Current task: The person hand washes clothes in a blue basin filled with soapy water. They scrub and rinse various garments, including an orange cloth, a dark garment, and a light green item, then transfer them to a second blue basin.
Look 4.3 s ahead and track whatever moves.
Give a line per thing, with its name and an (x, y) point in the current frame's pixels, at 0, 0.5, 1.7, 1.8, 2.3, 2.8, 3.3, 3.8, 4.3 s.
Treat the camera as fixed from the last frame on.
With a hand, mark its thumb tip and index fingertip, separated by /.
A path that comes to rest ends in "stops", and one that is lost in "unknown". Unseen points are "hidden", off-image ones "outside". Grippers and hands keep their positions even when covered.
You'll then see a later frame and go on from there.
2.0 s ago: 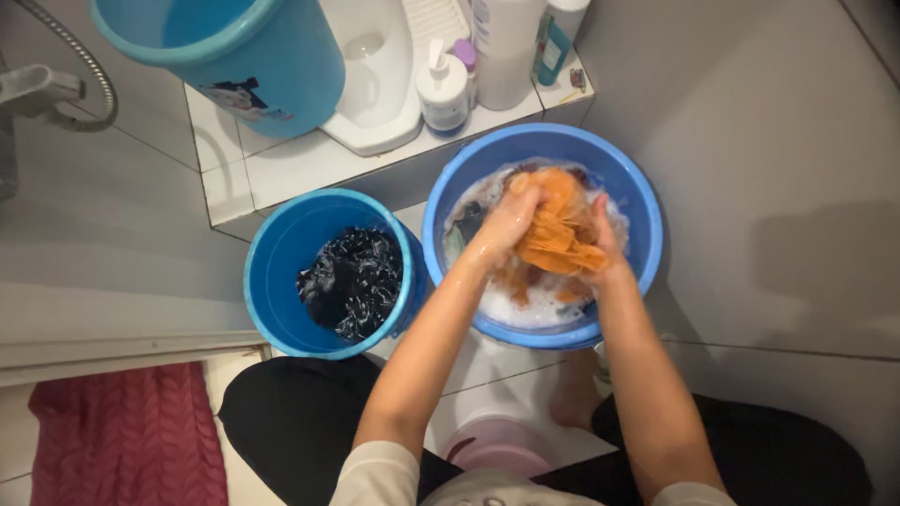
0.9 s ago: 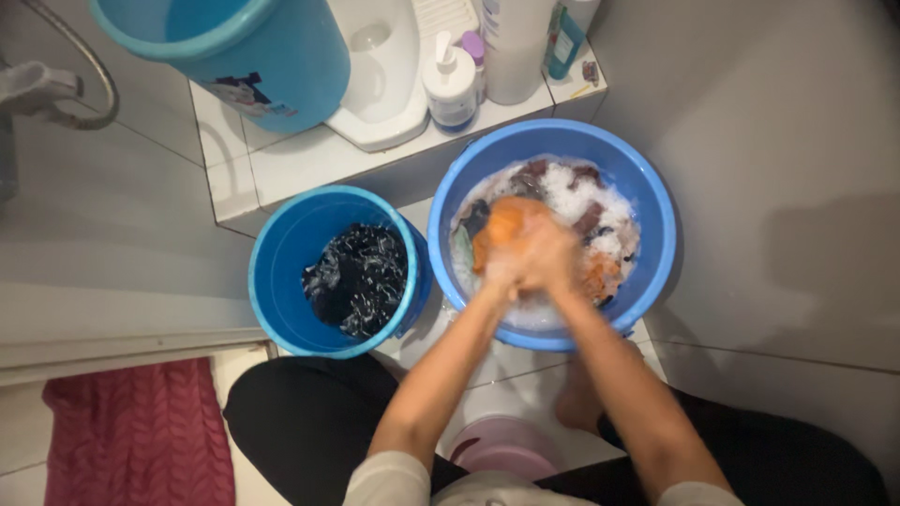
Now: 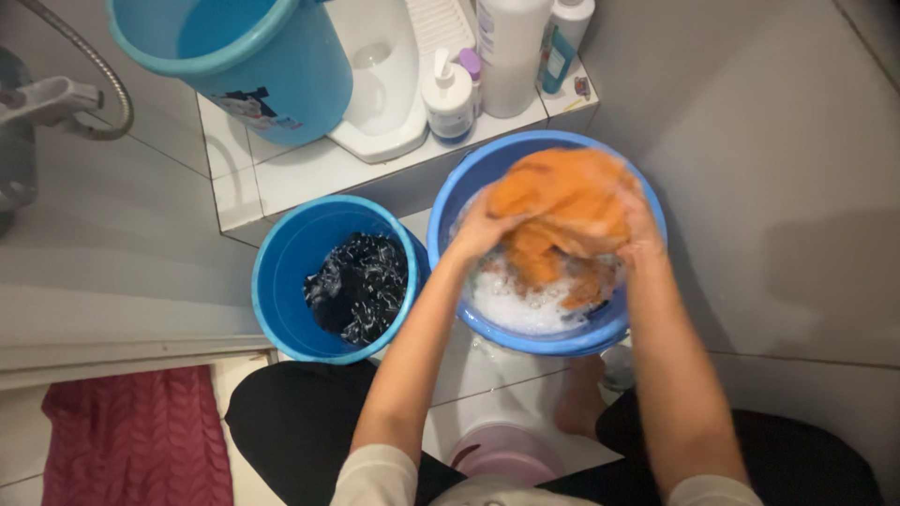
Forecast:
orange cloth: (562, 208) (516, 212) (511, 221) (509, 222) (555, 233) (501, 230) (500, 228) (570, 223) (501, 244)
left hand: (531, 216)/(516, 183) (507, 217)/(523, 211) (512, 235)/(523, 235) (517, 235)/(528, 234) (550, 222)/(556, 208) (490, 214)/(496, 220) (501, 234)/(517, 228) (539, 222)/(558, 204) (511, 222)/(533, 225)
right hand: (604, 178)/(592, 171) (485, 257)/(490, 250) (516, 235)/(513, 253) (496, 254)/(497, 257) (572, 194)/(564, 191) (514, 216)/(523, 222) (482, 253)/(495, 271) (576, 191)/(561, 198) (506, 223)/(515, 225)

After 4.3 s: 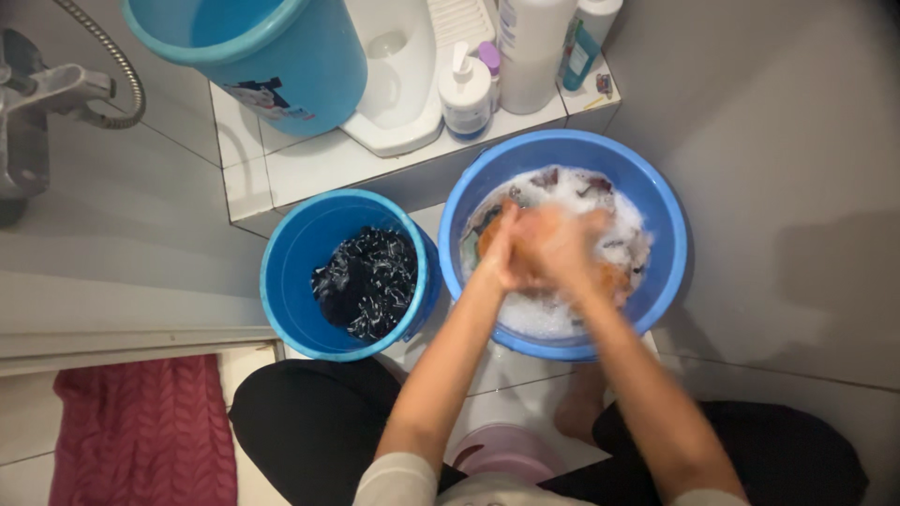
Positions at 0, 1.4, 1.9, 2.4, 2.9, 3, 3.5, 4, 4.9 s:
orange cloth: (515, 245) (602, 198) (552, 200) (523, 226) (541, 239) (535, 235) (539, 256) (580, 250) (534, 261)
left hand: (526, 221)/(548, 225) (521, 190)/(507, 151) (551, 237)/(539, 214) (524, 242)/(543, 240) (549, 250)/(558, 241) (533, 233)/(545, 229) (532, 240)/(546, 238) (585, 249)/(586, 236) (522, 219)/(540, 220)
right hand: (521, 224)/(531, 225) (708, 186)/(724, 169) (617, 193)/(609, 179) (504, 265)/(510, 267) (567, 220)/(564, 193) (546, 232)/(549, 209) (501, 263)/(508, 261) (589, 201)/(580, 207) (552, 233)/(553, 234)

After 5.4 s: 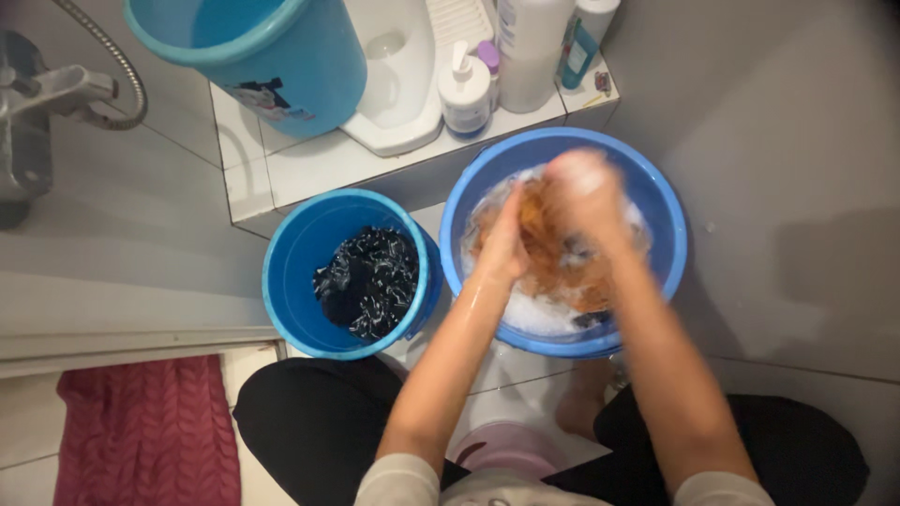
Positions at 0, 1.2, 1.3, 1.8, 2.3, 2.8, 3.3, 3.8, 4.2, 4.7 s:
orange cloth: (541, 225) (550, 210) (539, 208) (566, 200) (580, 214) (607, 166) (619, 203) (391, 196) (363, 269) (363, 269)
orange garment: (588, 285) (588, 285) (588, 285) (588, 285) (588, 285) (588, 285) (588, 285) (572, 274) (556, 261) (586, 204)
left hand: (514, 180)/(520, 185) (527, 207)/(526, 187) (500, 201)/(509, 197) (533, 195)/(541, 188) (596, 235)/(586, 197) (621, 212)/(605, 178) (622, 248)/(616, 217) (406, 214)/(378, 176) (456, 223)/(456, 213) (546, 224)/(543, 204)
right hand: (557, 173)/(545, 168) (548, 223)/(568, 185) (544, 225)/(569, 182) (559, 236)/(588, 214) (578, 221)/(546, 205) (625, 139)/(588, 113) (639, 137)/(586, 130) (535, 296)/(516, 253) (555, 213)/(557, 216) (640, 134)/(645, 143)

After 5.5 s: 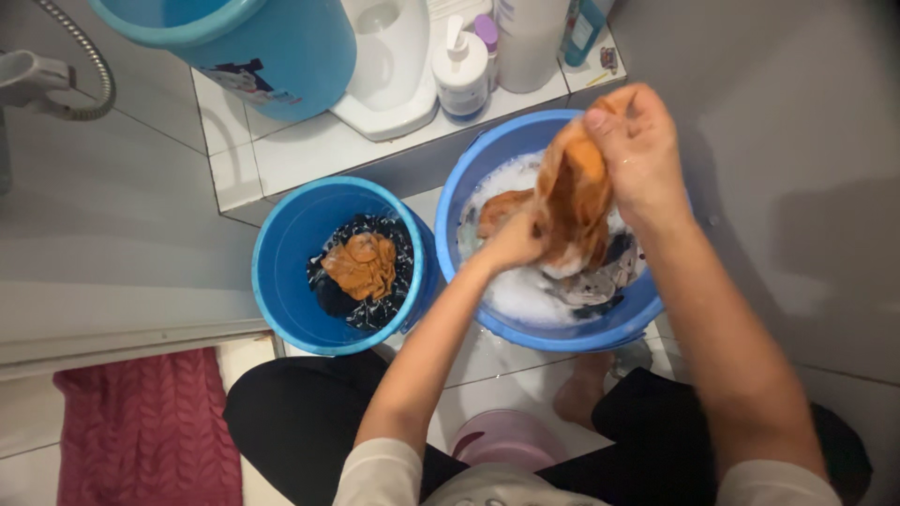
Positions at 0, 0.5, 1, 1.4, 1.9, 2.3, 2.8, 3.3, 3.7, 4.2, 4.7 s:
orange garment: (574, 190) (533, 183) (543, 220) (613, 270) (575, 266) (544, 245) (557, 238) (531, 263) (533, 269) (633, 226) (550, 231)
left hand: (546, 240)/(549, 231) (508, 141)/(536, 138) (459, 166)/(474, 152) (495, 108)/(511, 100) (548, 209)/(564, 205) (524, 216)/(548, 215) (562, 247)/(561, 234) (518, 229)/(535, 232) (530, 230)/(536, 231) (596, 190)/(617, 167) (492, 207)/(474, 178)
right hand: (591, 109)/(602, 105) (539, 247)/(572, 168) (604, 206)/(630, 188) (765, 24)/(750, 7) (527, 205)/(524, 188) (513, 239)/(518, 222) (616, 201)/(577, 211) (512, 260)/(514, 242) (541, 242)/(541, 240) (628, 164)/(597, 147) (624, 190)/(616, 160)

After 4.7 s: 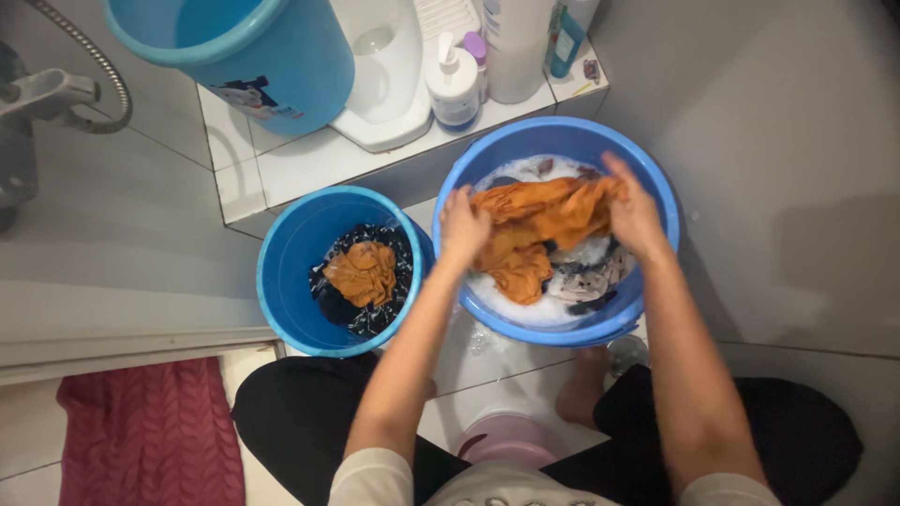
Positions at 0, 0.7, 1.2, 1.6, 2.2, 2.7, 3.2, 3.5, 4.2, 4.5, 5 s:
orange garment: (537, 222) (523, 214) (526, 213) (527, 217) (527, 239) (503, 247) (502, 249) (523, 237) (558, 245) (569, 210) (540, 223)
left hand: (487, 209)/(468, 182) (502, 223)/(522, 223) (507, 207)/(546, 212) (522, 230)/(530, 226) (518, 231)/(500, 212) (505, 229)/(520, 230) (554, 262)/(552, 266) (505, 212)/(544, 226) (549, 236)/(552, 229) (556, 205)/(566, 194) (520, 224)/(542, 226)
right hand: (612, 187)/(603, 159) (498, 248)/(512, 258) (536, 215)/(533, 214) (505, 242)/(515, 254) (598, 188)/(601, 185) (506, 233)/(510, 242) (525, 233)/(528, 202) (535, 227)/(528, 228) (587, 209)/(583, 205) (603, 212)/(605, 177) (564, 203)/(563, 185)

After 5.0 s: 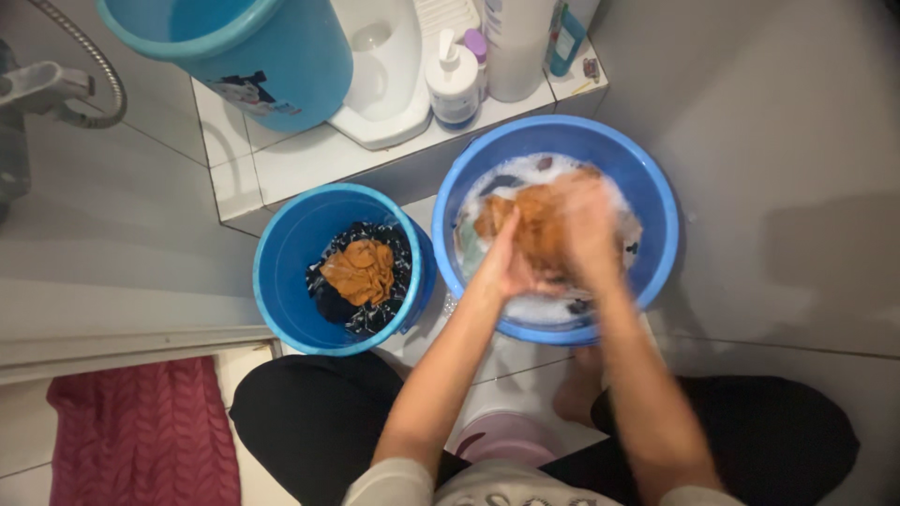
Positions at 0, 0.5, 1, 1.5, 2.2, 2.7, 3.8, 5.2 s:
orange garment: (541, 225) (548, 236) (543, 237) (547, 237) (541, 260) (550, 232) (520, 223) (511, 226)
left hand: (520, 225)/(542, 227) (513, 231)/(533, 229) (507, 231)/(523, 232) (512, 218)/(534, 217) (517, 231)/(532, 233) (510, 209)/(521, 210) (520, 225)/(542, 224) (507, 215)/(524, 221)
right hand: (567, 205)/(566, 187) (505, 252)/(507, 253) (546, 233)/(559, 229) (529, 235)/(518, 230) (551, 237)/(550, 229) (644, 183)/(637, 177) (531, 239)/(532, 216) (518, 229)/(518, 230)

